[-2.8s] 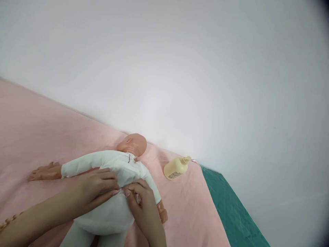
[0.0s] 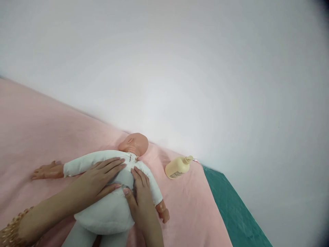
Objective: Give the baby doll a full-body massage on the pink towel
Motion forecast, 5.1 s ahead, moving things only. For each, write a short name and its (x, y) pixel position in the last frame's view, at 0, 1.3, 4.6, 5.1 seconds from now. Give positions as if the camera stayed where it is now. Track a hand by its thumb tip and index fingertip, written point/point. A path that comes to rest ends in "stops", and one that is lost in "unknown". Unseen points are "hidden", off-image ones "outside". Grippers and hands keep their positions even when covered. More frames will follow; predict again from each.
left hand: (119, 183)/(126, 166) (118, 184)/(126, 166) (116, 211)/(111, 216) (119, 190)/(111, 199)
right hand: (126, 188)/(131, 169) (126, 187)/(131, 169) (117, 212)/(110, 217) (122, 200)/(117, 206)

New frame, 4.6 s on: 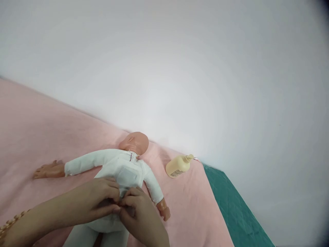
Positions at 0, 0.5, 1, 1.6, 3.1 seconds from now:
left hand: (117, 209)/(113, 214) (120, 189)/(112, 198) unknown
right hand: (118, 211)/(111, 215) (123, 198)/(118, 204) (125, 190)/(120, 196) (136, 181)/(133, 174) (129, 184)/(133, 167)

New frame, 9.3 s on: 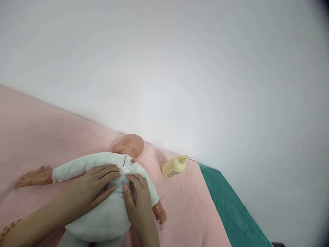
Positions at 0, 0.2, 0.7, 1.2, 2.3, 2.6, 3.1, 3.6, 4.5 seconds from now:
left hand: (113, 188)/(120, 175) (113, 187)/(120, 175) (113, 188)/(122, 173) (113, 189)/(122, 175) (112, 188)/(121, 171) (112, 183)/(120, 165) (112, 179)/(119, 162) (111, 177)/(117, 161) (109, 177)/(117, 161)
right hand: (126, 187)/(124, 176) (125, 187)/(123, 177) (124, 187)/(124, 174) (124, 188)/(124, 174) (124, 186)/(125, 173) (122, 186)/(126, 171) (123, 186)/(128, 169) stops

